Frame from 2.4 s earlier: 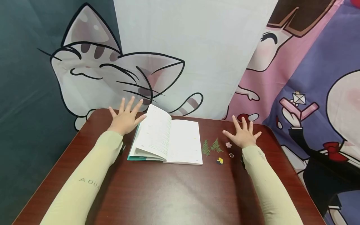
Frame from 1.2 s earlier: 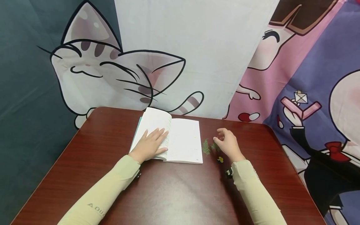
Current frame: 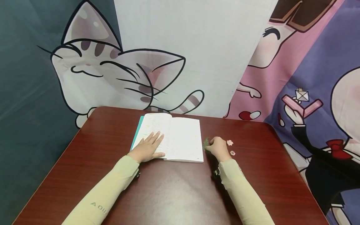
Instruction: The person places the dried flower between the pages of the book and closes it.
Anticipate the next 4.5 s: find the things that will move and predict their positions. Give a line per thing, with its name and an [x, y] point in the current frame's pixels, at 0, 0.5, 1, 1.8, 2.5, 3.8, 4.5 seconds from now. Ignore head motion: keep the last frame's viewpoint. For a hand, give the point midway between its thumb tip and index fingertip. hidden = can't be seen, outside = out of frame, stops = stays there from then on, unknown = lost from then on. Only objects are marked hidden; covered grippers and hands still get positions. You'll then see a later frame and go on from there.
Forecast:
green dried fern leaf: [206, 145] [206, 145] [204, 145] [205, 145] [206, 145] [202, 133] [191, 128]
right hand: [208, 147] [208, 148] [208, 147] [209, 146] [206, 149] [202, 134] [191, 128]

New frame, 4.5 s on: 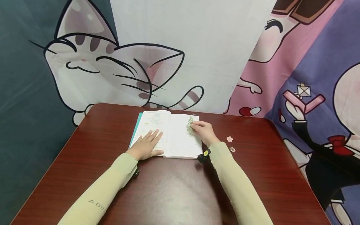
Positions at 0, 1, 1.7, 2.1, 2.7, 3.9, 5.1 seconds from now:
green dried fern leaf: [191, 125] [185, 127] [186, 127] [186, 127] [186, 127] [186, 127] [183, 121]
right hand: [190, 125] [186, 128] [191, 127] [198, 131] [199, 141] [200, 135] [196, 125]

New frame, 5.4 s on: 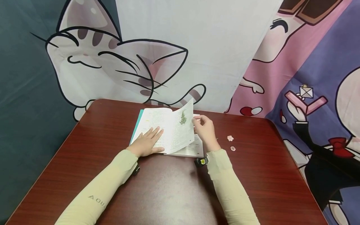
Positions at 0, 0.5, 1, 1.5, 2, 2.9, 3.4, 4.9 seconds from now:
green dried fern leaf: [183, 119] [173, 124] hidden hidden hidden hidden hidden hidden
right hand: [193, 119] [179, 119] [170, 126] [166, 130] [166, 131] [187, 128] [207, 129] [212, 142]

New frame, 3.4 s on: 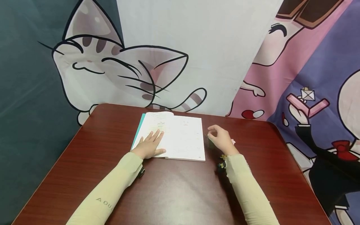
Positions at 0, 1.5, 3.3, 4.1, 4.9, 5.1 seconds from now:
green dried fern leaf: [211, 142] [210, 142] [198, 130] [187, 127] stops
right hand: [208, 132] [213, 145] [201, 132] [190, 127] stops

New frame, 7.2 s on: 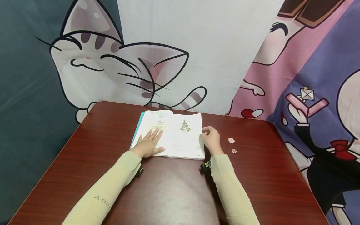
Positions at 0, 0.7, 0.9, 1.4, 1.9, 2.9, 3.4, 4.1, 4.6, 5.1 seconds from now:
green dried fern leaf: [185, 126] [185, 126] [179, 124] [175, 124] hidden hidden hidden hidden hidden hidden
right hand: [202, 133] [197, 125] [195, 122] [180, 126] [171, 131] [167, 134] [168, 134] [171, 134] [185, 133] [211, 130]

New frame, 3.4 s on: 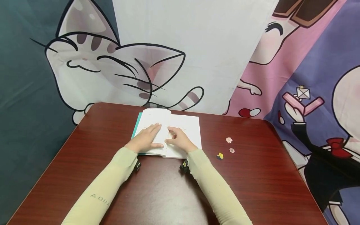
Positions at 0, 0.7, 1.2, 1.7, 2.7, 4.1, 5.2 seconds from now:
pink dried flower: [229, 140] [229, 140] [229, 140] [229, 140] [229, 140] [228, 139] [218, 131]
right hand: [166, 134] [168, 134] [183, 133] [209, 130] [233, 139] [231, 142] [220, 131]

